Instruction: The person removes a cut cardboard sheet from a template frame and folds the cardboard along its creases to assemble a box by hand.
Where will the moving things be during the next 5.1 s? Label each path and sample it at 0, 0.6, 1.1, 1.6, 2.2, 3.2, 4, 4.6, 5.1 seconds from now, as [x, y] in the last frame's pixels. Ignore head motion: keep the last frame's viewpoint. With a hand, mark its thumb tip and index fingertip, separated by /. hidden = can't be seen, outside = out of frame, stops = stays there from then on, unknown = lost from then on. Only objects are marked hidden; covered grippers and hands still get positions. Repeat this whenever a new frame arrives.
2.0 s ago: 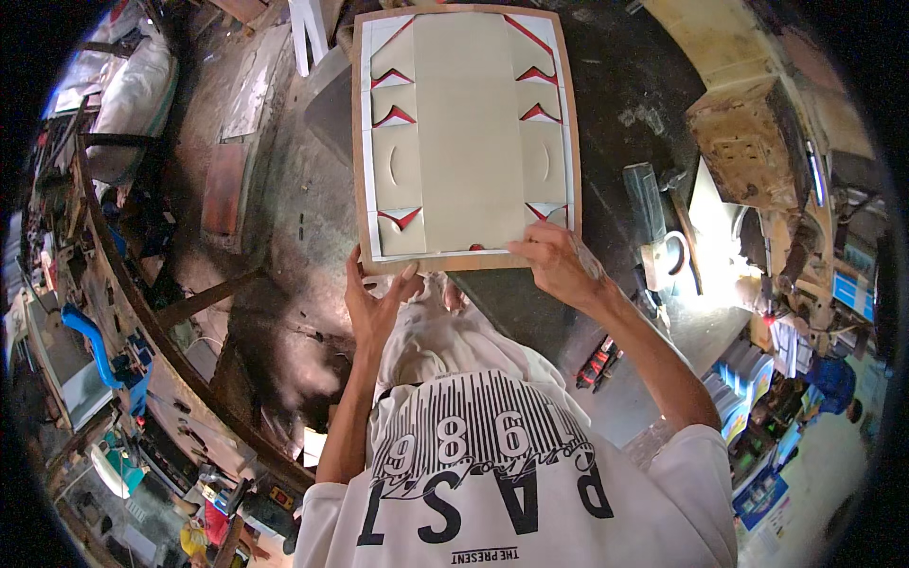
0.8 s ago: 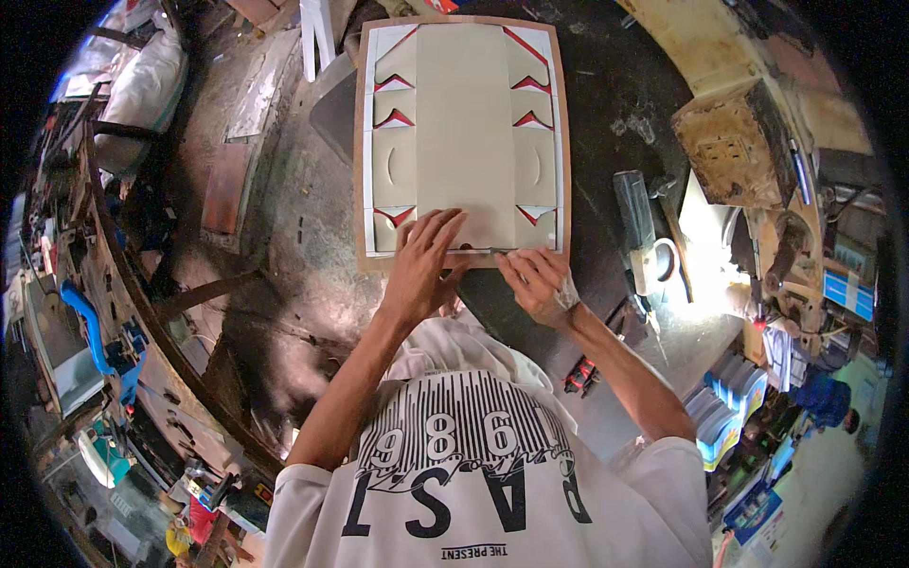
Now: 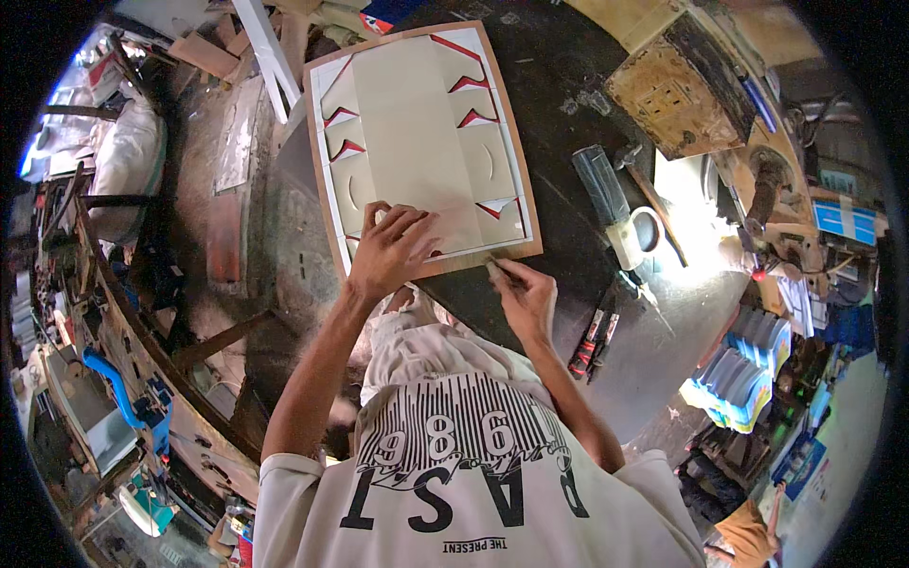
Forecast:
left hand: [430, 243]/[433, 215] [387, 292]/[318, 232] [387, 292]/[318, 241] [382, 298]/[306, 262] [450, 271]/[448, 227] [432, 276]/[392, 228] [440, 272]/[436, 247] [444, 267]/[447, 230] [443, 264]/[459, 242]
right hand: [495, 271]/[497, 261] [493, 262]/[495, 253] [494, 261]/[477, 251] [490, 258]/[476, 251] [489, 256]/[479, 245] [491, 257]/[470, 250] [474, 265]/[481, 268] [476, 256]/[476, 252] [508, 264]/[511, 261]

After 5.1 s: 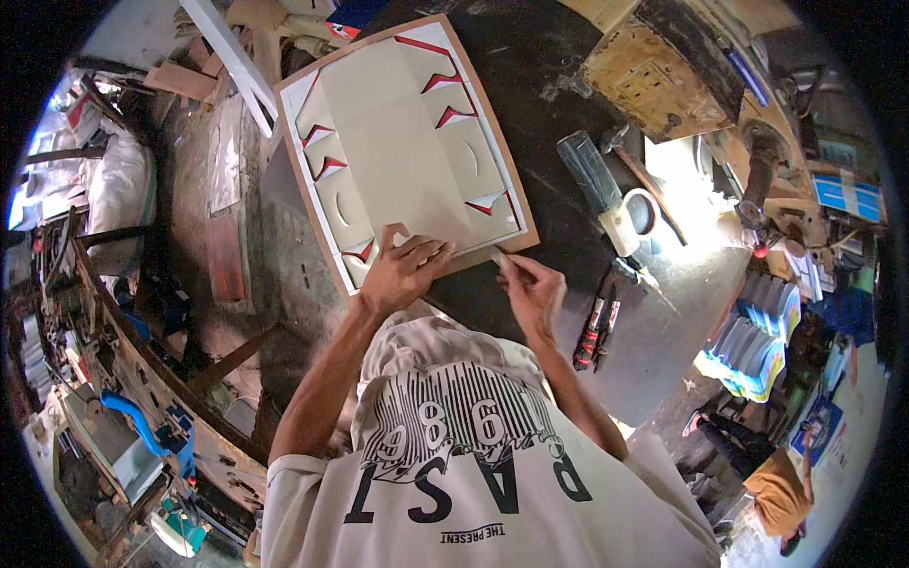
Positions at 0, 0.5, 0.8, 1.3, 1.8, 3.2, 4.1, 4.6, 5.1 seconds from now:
left hand: [436, 267]/[450, 244] [435, 271]/[453, 254] [443, 268]/[458, 247] [451, 263]/[471, 243] [454, 262]/[469, 247] [441, 265]/[439, 239] [385, 290]/[360, 283] [360, 292]/[332, 291] [374, 269]/[379, 272]
right hand: [502, 260]/[505, 256] [487, 245]/[484, 226] [493, 249]/[482, 237] [495, 250]/[499, 244] [482, 234]/[477, 246] [453, 240]/[459, 248] [436, 242]/[440, 243] [436, 237]/[442, 234] [444, 234]/[443, 236]

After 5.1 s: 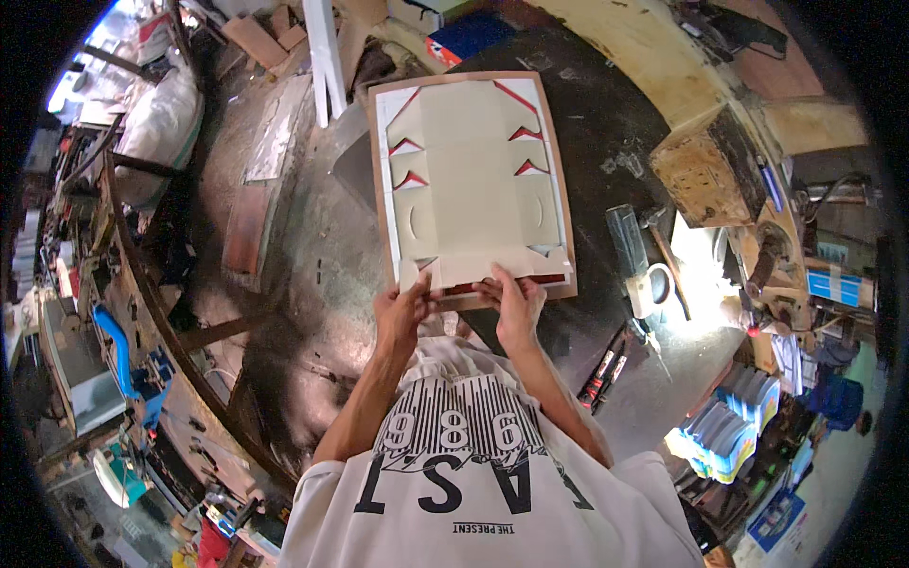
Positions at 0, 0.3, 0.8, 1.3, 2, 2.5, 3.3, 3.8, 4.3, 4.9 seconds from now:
die-cut cardboard box sheet, red printed with a cream back: [473, 185] [473, 197] [469, 208] [472, 207] [469, 214] [460, 220] [470, 223] stops
left hand: [426, 278]/[427, 282] [425, 293]/[430, 294] [402, 277]/[399, 284] [405, 275]/[400, 281] [403, 282]/[401, 289] [392, 271]/[412, 278] [411, 290]/[408, 287] [404, 276]/[401, 278] [407, 270]/[414, 267] [417, 265]/[418, 262]
right hand: [497, 265]/[493, 267] [500, 280]/[495, 282] [502, 281]/[508, 278] [493, 276]/[500, 271] [493, 286]/[501, 283] [485, 315]/[503, 289] [520, 283]/[527, 281] [537, 277]/[537, 272] [529, 242]/[509, 231] [468, 273]/[461, 272]

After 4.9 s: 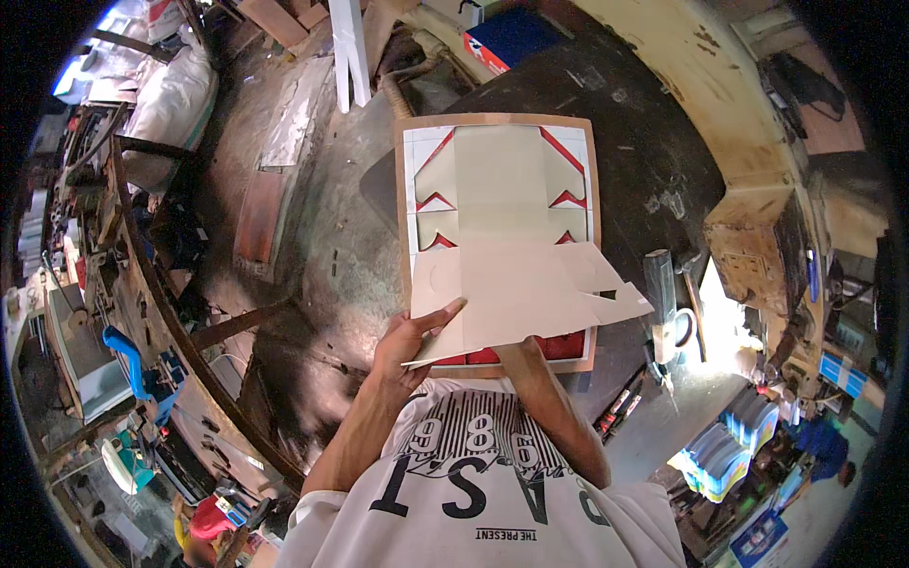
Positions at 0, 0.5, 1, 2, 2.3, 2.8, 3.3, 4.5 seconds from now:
left hand: [450, 308]/[448, 298] [452, 324]/[443, 332] [464, 241]/[455, 217] [545, 404]/[597, 346] outside [388, 314]/[411, 328] [353, 285]/[349, 289] [484, 171]/[476, 133]
right hand: [496, 299]/[487, 294] [491, 388]/[494, 386] [589, 227]/[593, 213] [599, 361]/[600, 344] [600, 364]/[604, 349] [603, 364]/[604, 358] [627, 325]/[634, 324] [528, 144]/[510, 128]

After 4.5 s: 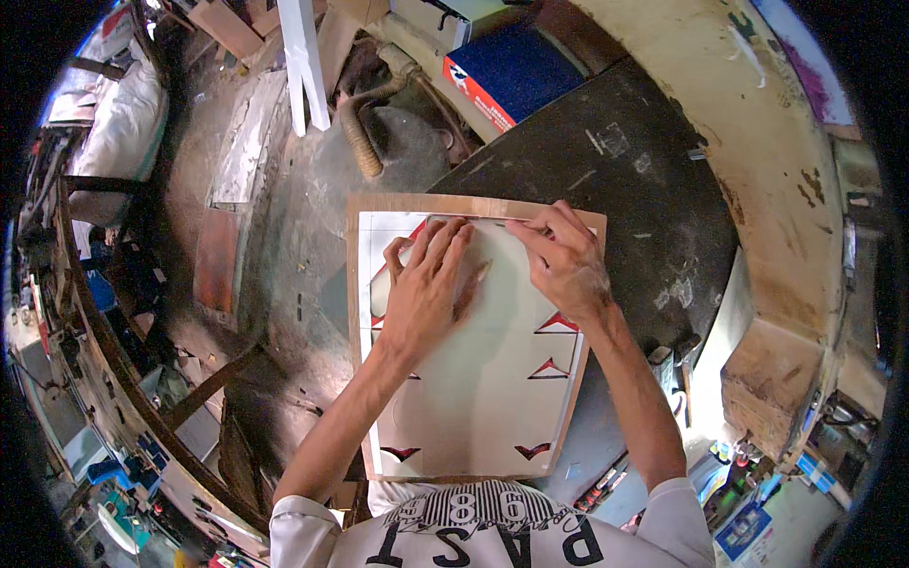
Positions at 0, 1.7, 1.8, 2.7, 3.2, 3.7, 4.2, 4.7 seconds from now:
die-cut cardboard box sheet, red printed with a cream back: [469, 355] [480, 376] [479, 376] [463, 386] [543, 348] outside [599, 558] [597, 550]
left hand: [475, 275]/[466, 226] [468, 308]/[467, 300] [468, 312]/[468, 305] [369, 326]/[360, 314] [433, 404]/[421, 372] outside outside outside
right hand: [532, 240]/[512, 221] [569, 320]/[572, 305] [570, 323]/[573, 309] [538, 407]/[558, 400] [743, 444]/[728, 413] outside outside outside

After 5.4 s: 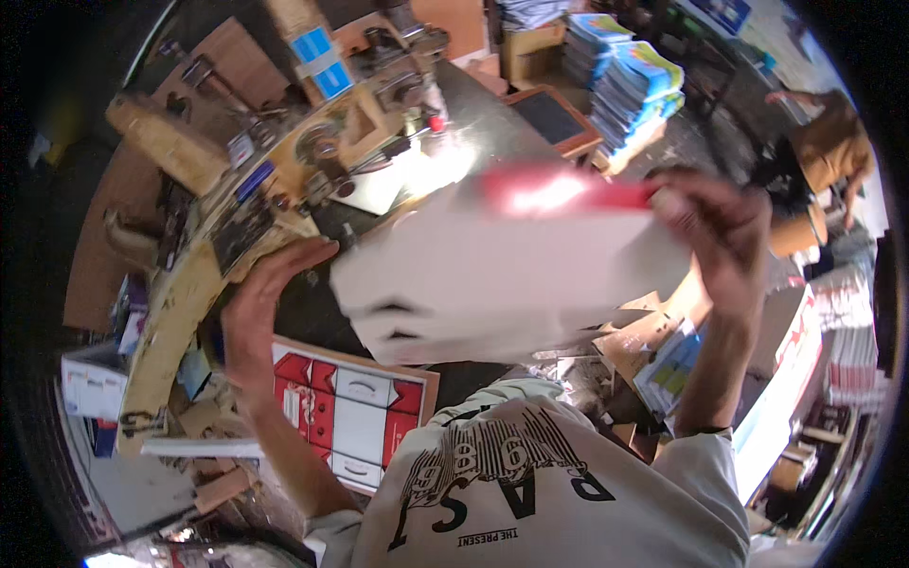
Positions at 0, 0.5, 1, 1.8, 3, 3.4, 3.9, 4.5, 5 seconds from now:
die-cut cardboard box sheet, red printed with a cream back: [504, 273] [443, 361] [392, 369] [399, 347] [301, 352] [340, 357] [334, 343] [330, 342] [363, 387]
left hand: [350, 368]/[312, 267] [381, 360]/[367, 310] [302, 432]/[304, 364] [338, 376]/[352, 349] [369, 436]/[332, 404] [355, 410]/[357, 391] [339, 420]/[378, 421] [309, 413]/[351, 415] [366, 392]/[355, 369]
right hand: [653, 199]/[640, 187] [594, 372]/[549, 337] [465, 351]/[429, 307] [469, 302]/[437, 295] [400, 424]/[357, 397] [388, 419]/[376, 405] [319, 362]/[322, 360] [383, 322]/[375, 309] [364, 360]/[346, 355]

